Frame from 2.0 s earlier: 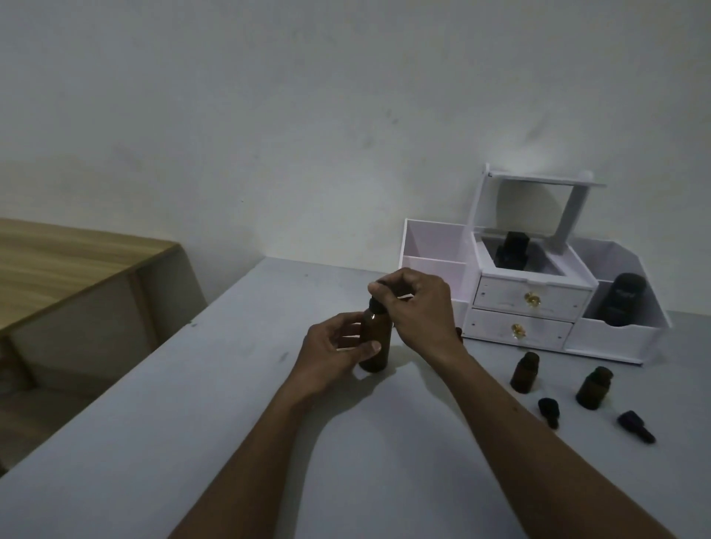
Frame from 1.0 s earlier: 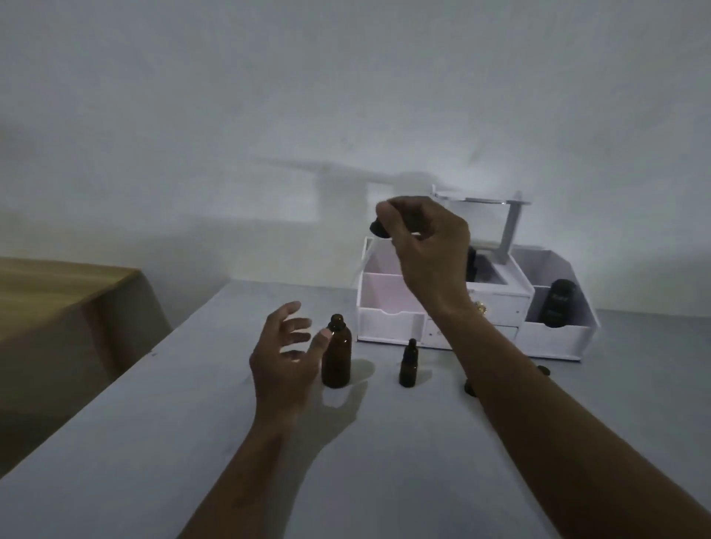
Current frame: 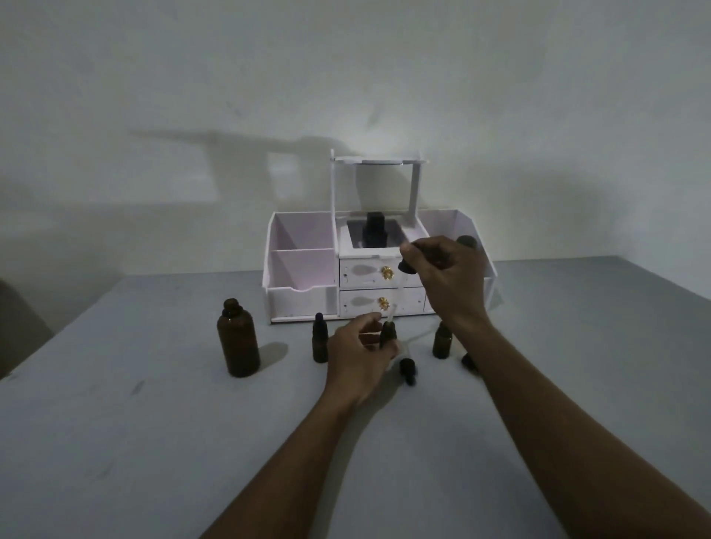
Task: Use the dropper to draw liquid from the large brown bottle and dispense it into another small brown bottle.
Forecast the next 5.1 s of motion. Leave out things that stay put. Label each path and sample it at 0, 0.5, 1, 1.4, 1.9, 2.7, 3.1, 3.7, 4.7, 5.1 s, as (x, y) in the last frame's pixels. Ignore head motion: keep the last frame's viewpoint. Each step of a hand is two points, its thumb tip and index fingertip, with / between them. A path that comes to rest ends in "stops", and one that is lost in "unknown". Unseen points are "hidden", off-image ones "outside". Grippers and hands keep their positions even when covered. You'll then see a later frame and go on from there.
large glass dropper with black cap: (407, 268) (402, 273) (400, 275) (404, 255) (288, 226) (222, 264) (226, 309) (226, 308) (351, 205) (407, 256)
left hand: (399, 339)/(380, 309) (395, 340)/(389, 318) (393, 340)/(386, 316) (389, 342)/(375, 318) (217, 375)/(218, 362) (242, 339)/(232, 314) (239, 339)/(230, 315) (241, 338)/(232, 317) (337, 331)/(334, 325) (400, 340)/(369, 308)
right hand: (404, 243)/(408, 244) (400, 248)/(403, 256) (394, 250)/(399, 256) (403, 231)/(407, 232) (295, 201)/(303, 196) (221, 243)/(224, 238) (217, 286)/(223, 283) (221, 282)/(228, 287) (357, 179)/(359, 179) (404, 235)/(405, 237)

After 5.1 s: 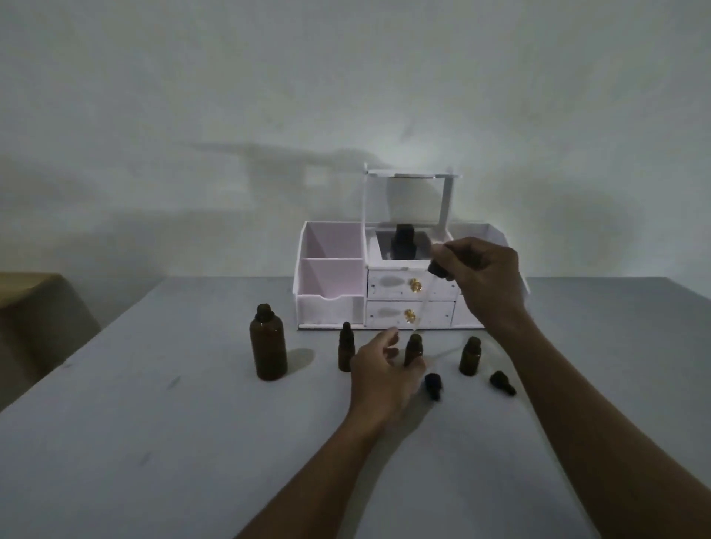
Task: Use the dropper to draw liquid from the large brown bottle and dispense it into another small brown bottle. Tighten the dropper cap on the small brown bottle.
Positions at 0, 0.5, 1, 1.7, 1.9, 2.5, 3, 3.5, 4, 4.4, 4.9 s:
large glass dropper with black cap: (438, 270) (434, 284) (429, 288) (419, 247) (358, 234) (277, 258) (260, 314) (263, 308) stops
small black dropper cap: (433, 383) (433, 383) (433, 383) (433, 383) (433, 383) (433, 383) (433, 383) (433, 383) (437, 387) (433, 303) (417, 336)
left hand: (426, 354)/(396, 320) (429, 354)/(417, 331) (424, 355)/(416, 331) (373, 363)/(371, 348) (249, 325)/(248, 317) (275, 347)/(260, 317) (271, 345)/(259, 319) (266, 332)/(255, 314) (390, 362)/(387, 340) (434, 354)/(405, 321) (423, 356)/(423, 334)
right hand: (436, 250)/(436, 251) (430, 261)/(430, 263) (424, 264)/(427, 271) (420, 227)/(423, 220) (365, 214)/(366, 209) (278, 238)/(279, 231) (251, 294)/(257, 289) (368, 331)/(358, 319) (437, 394)/(420, 383) (430, 292)/(432, 283) (413, 329)/(413, 308)

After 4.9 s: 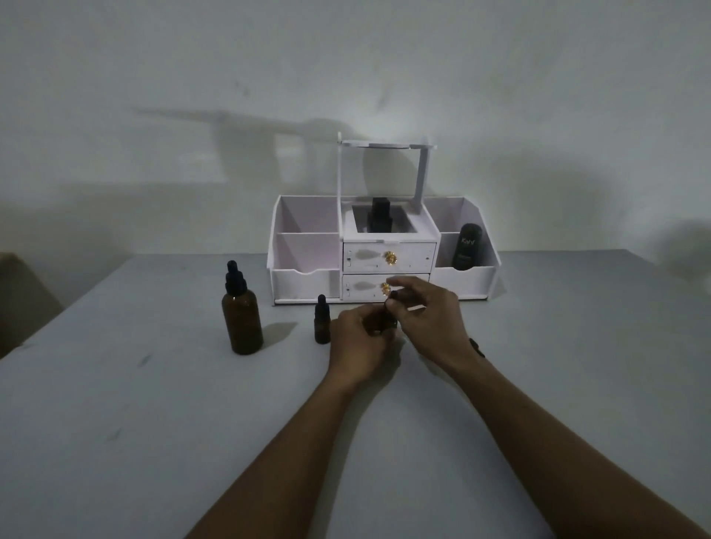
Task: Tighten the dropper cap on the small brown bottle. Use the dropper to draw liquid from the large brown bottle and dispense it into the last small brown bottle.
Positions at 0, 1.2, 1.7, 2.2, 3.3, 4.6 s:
large glass dropper with black cap: (234, 281) (234, 281) (234, 281) (234, 281) (234, 281) (226, 250)
left hand: (397, 325)/(398, 305) (402, 327)/(405, 308) (398, 331)/(406, 316) (397, 330)/(404, 312) (197, 337)/(193, 324) (245, 331)/(232, 297)
right hand: (387, 300)/(388, 280) (389, 303)/(388, 283) (379, 305)/(389, 288) (383, 305)/(389, 286) (262, 284)/(263, 262) (220, 230)/(223, 226)

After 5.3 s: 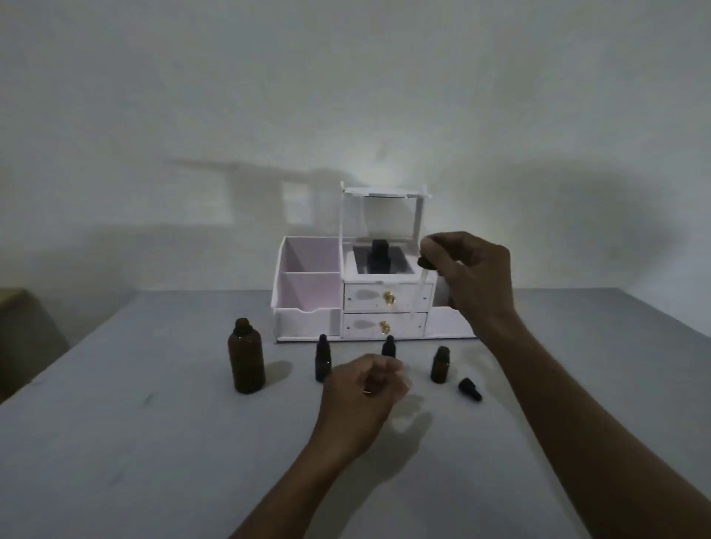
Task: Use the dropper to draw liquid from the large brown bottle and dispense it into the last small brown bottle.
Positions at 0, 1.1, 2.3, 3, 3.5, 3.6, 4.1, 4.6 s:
large glass dropper with black cap: (425, 263) (465, 305) (305, 254) (238, 296) (241, 327) (241, 327) (236, 288) (374, 225)
left hand: (404, 380)/(404, 366) (451, 368)/(442, 345) (209, 343)/(202, 331) (253, 363)/(239, 334) (253, 359)/(238, 333) (252, 360)/(238, 335) (253, 365)/(236, 333) (347, 361)/(344, 346)
right hand: (426, 242)/(424, 240) (467, 288)/(467, 292) (311, 236)/(311, 228) (233, 277)/(235, 273) (233, 306)/(237, 308) (233, 306)/(237, 309) (230, 268)/(235, 267) (377, 204)/(378, 200)

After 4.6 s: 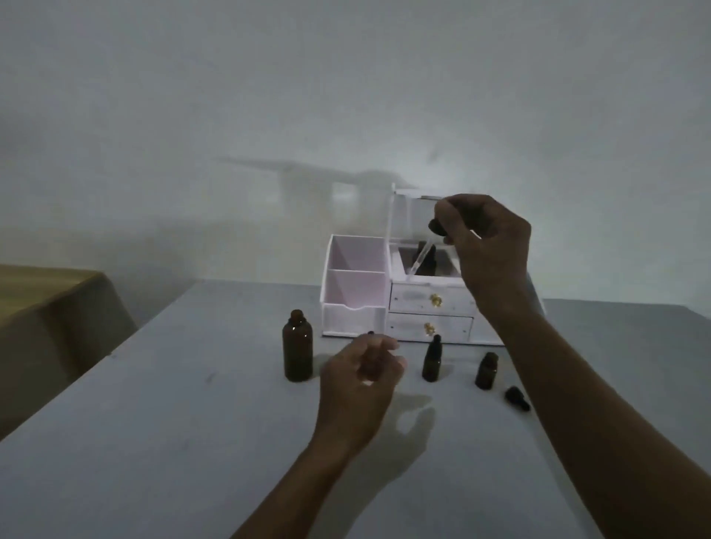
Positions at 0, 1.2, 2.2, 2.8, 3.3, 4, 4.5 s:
large glass dropper with black cap: (437, 227) (519, 313) (532, 300) (358, 261) (318, 258) (298, 318) (298, 317)
left hand: (402, 357)/(400, 343) (502, 378)/(492, 353) (498, 396)/(480, 356) (287, 333)/(274, 313) (302, 357)/(293, 324) stops
right hand: (442, 207)/(441, 203) (523, 293)/(521, 296) (538, 278)/(541, 272) (366, 242)/(365, 233) (319, 239)/(320, 234) (292, 297)/(295, 298) (292, 295)/(295, 301)

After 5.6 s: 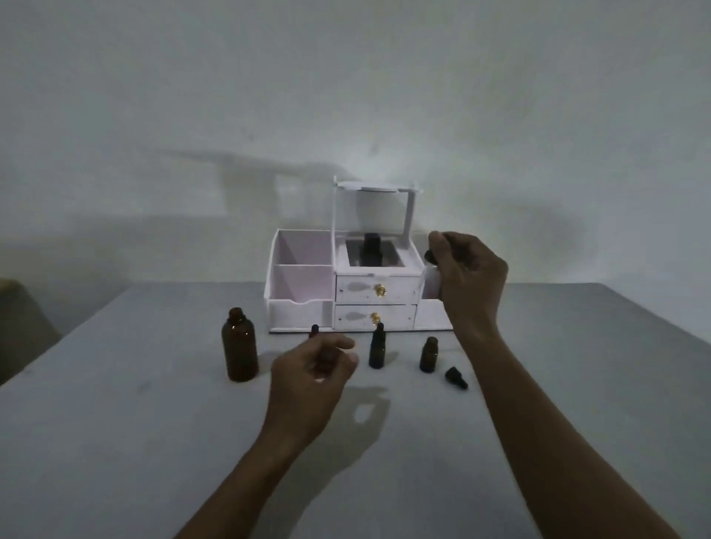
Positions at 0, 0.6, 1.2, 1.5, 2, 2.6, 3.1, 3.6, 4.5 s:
large glass dropper with black cap: (431, 258) (457, 290) (455, 292) (450, 295) (448, 299) (453, 278) (308, 259) (261, 260) (235, 308)
left hand: (353, 355)/(352, 340) (441, 360)/(413, 324) (437, 358)/(431, 337) (437, 357)/(430, 336) (435, 356)/(430, 336) (419, 372)/(410, 346) (217, 332)/(204, 319) (248, 345)/(232, 317) (239, 337)/(209, 306)
right hand: (436, 236)/(434, 237) (461, 270)/(462, 269) (457, 271)/(459, 271) (452, 274)/(455, 279) (448, 277)/(452, 283) (458, 256)/(463, 253) (312, 243)/(315, 235) (261, 242)/(267, 236) (237, 293)/(248, 272)

